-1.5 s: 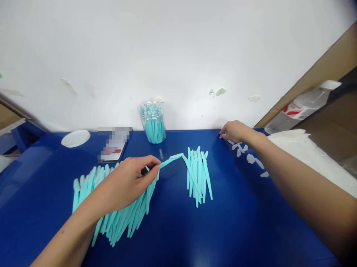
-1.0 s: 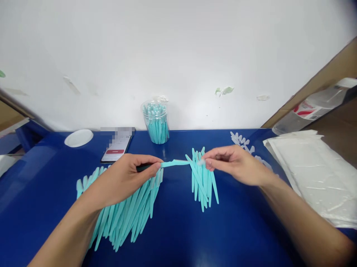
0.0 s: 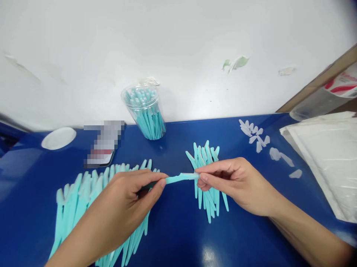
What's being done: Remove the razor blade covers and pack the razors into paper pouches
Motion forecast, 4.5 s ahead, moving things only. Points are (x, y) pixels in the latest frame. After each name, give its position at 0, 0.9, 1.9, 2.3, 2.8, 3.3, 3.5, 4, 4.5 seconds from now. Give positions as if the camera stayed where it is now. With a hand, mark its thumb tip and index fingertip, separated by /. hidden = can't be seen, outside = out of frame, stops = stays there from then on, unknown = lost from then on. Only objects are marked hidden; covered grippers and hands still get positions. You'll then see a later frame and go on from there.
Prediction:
teal eyebrow razor: (170, 179) (168, 176) (156, 181) (116, 191) hidden hidden hidden hidden hidden
translucent blade cover: (195, 176) (198, 174) (179, 173) hidden hidden hidden hidden hidden hidden
teal eyebrow razor: (199, 176) (199, 176) (199, 176) (199, 176) (199, 176) (183, 182) (172, 174) (161, 166) (167, 174)
translucent blade cover: hidden hidden hidden hidden hidden hidden hidden (202, 152) (192, 168)
left hand: (167, 183)/(169, 189) (158, 184)/(173, 174) (154, 186)/(151, 186) (117, 196)/(106, 203) (203, 171)/(188, 188) (190, 177)/(183, 190) (178, 175)/(171, 185) (161, 167)/(164, 168) (168, 175)/(170, 176)
right hand: (200, 179)/(192, 174) (206, 177)/(197, 167) (202, 178)/(194, 166) (236, 138)/(233, 140) (261, 138)/(257, 137) (240, 135)/(238, 131) (238, 138)/(233, 134) (207, 148)/(207, 153) (201, 165)/(205, 169)

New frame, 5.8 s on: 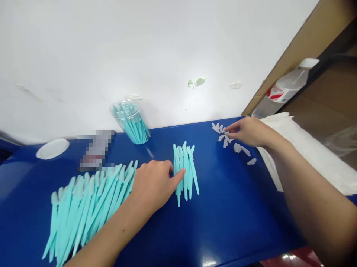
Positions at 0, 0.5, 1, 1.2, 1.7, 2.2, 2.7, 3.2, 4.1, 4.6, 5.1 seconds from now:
teal eyebrow razor: hidden hidden (142, 167) (145, 168) (155, 173) (143, 174) (156, 183) hidden hidden hidden hidden
translucent blade cover: hidden (214, 137) (170, 163) (170, 165) (169, 168) (172, 166) (171, 179) hidden hidden hidden hidden
teal eyebrow razor: hidden hidden hidden hidden hidden hidden hidden (175, 166) (168, 170) (145, 160) (150, 168)
translucent blade cover: hidden hidden hidden hidden hidden hidden hidden hidden hidden (172, 149) (168, 158)
left hand: (182, 170)/(170, 181) (175, 171)/(169, 182) (138, 172)/(148, 164) (138, 175)/(150, 165) (151, 176)/(161, 169) (142, 175)/(146, 176) (158, 182)/(162, 189) (108, 186)/(101, 184) (170, 168)/(165, 178) (135, 167)/(144, 158) (144, 173)/(154, 163)
right hand: (228, 134)/(225, 133) (218, 137)/(217, 139) (173, 163)/(170, 165) (172, 164)/(171, 167) (170, 166)/(169, 167) (176, 165)/(173, 160) (168, 179)/(163, 164) (209, 134)/(210, 137) (208, 151)/(213, 149) (173, 144)/(177, 148) (169, 152)/(174, 155)

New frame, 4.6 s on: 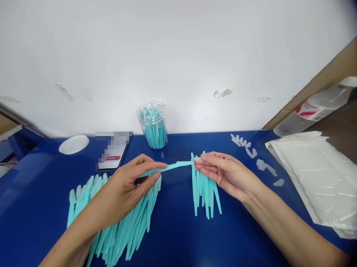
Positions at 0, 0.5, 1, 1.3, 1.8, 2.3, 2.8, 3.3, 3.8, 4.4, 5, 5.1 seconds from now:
teal eyebrow razor: (166, 168) (171, 177) (126, 177) (109, 204) hidden hidden hidden hidden hidden hidden hidden hidden
translucent blade cover: (197, 159) (193, 168) (149, 162) hidden hidden hidden hidden hidden hidden hidden hidden hidden
teal eyebrow razor: hidden hidden hidden hidden hidden (180, 181) (166, 169) (170, 173) (162, 183) hidden hidden hidden
translucent blade cover: hidden hidden hidden hidden hidden hidden (193, 163) (192, 169) (184, 172) hidden hidden hidden
left hand: (159, 174)/(168, 166) (166, 182)/(177, 172) (130, 191)/(136, 178) (113, 212)/(109, 195) (196, 182)/(189, 191) (181, 182)/(178, 188) (164, 172)/(170, 166) (168, 177)/(176, 170) (157, 188)/(158, 180) (162, 190)/(157, 189) (187, 176)/(182, 181) (186, 175)/(181, 179)
right hand: (200, 155)/(202, 158) (196, 163)/(198, 166) (206, 150)/(206, 157) (223, 140)/(226, 148) (249, 149)/(252, 150) (240, 157)/(242, 158) (198, 159)/(199, 161) (198, 165)/(198, 168) (197, 168)/(195, 164) (254, 144)/(254, 146) (232, 147)/(234, 143) (233, 149)/(233, 146)

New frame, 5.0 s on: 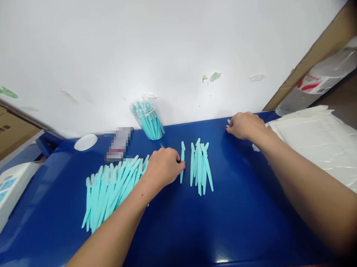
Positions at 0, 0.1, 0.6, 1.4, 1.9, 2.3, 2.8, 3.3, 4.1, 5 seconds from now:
teal eyebrow razor: (182, 162) (183, 162) (163, 148) (167, 159) (163, 158) (162, 163) (166, 171) hidden hidden hidden
translucent blade cover: hidden hidden (198, 144) (184, 152) (190, 147) (188, 151) (180, 162) hidden hidden hidden
left hand: (181, 161)/(178, 167) (181, 160)/(177, 165) (163, 153)/(171, 149) (164, 165)/(175, 154) (159, 163)/(167, 158) (160, 165)/(163, 170) (169, 170)/(175, 175) (119, 179)/(115, 178) (196, 165)/(190, 175) (181, 167)/(179, 173)
right hand: (228, 132)/(230, 128) (228, 134)/(229, 131) (198, 139)/(198, 138) (189, 148)/(189, 149) (193, 145)/(193, 144) (190, 147)/(191, 147) (183, 162)/(183, 158) unknown

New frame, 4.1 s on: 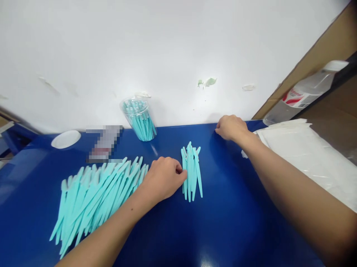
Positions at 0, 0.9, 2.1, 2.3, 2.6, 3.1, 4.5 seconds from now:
teal eyebrow razor: hidden (171, 171) (156, 166) (151, 162) (149, 160) (155, 169) hidden
translucent blade cover: hidden (193, 143) (172, 157) (176, 152) (178, 152) (170, 163) hidden
left hand: (187, 169)/(180, 180) (171, 171)/(168, 177) (155, 164)/(159, 170) (148, 164)/(152, 163) (147, 165)/(153, 159) (158, 170)/(166, 167) (188, 165)/(180, 177)
right hand: (215, 130)/(219, 126) (194, 138)/(195, 140) (176, 153)/(177, 157) (181, 148)/(181, 152) (182, 147)/(183, 151) (173, 157)/(174, 162) (222, 128)/(229, 133)

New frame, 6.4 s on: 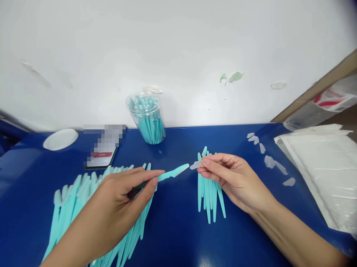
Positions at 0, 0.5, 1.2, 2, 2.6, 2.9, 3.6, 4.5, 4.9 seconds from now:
teal eyebrow razor: (160, 178) (166, 186) hidden hidden hidden hidden hidden hidden hidden
translucent blade cover: (195, 165) (188, 180) hidden hidden hidden hidden hidden hidden hidden
teal eyebrow razor: hidden hidden (199, 182) (193, 178) (160, 160) (164, 175) (169, 179) (167, 179) (172, 185)
translucent blade cover: (250, 135) (250, 135) (250, 135) (242, 133) (201, 163) (196, 168) (192, 174) (196, 174) (193, 179)
left hand: (159, 182)/(165, 175) (169, 187)/(175, 184) (117, 191)/(110, 185) (191, 175)/(186, 185) (162, 168)/(165, 155) (162, 178)/(166, 173) (169, 183)/(171, 183) (166, 183)/(172, 176) (173, 187)/(181, 178)
right hand: (203, 160)/(203, 160) (194, 176)/(193, 175) (254, 129)/(253, 131) (245, 136)/(246, 136) (208, 162)/(204, 160) (202, 170)/(197, 166) (200, 174)/(195, 170) (203, 174)/(198, 170) (198, 178)/(193, 176)

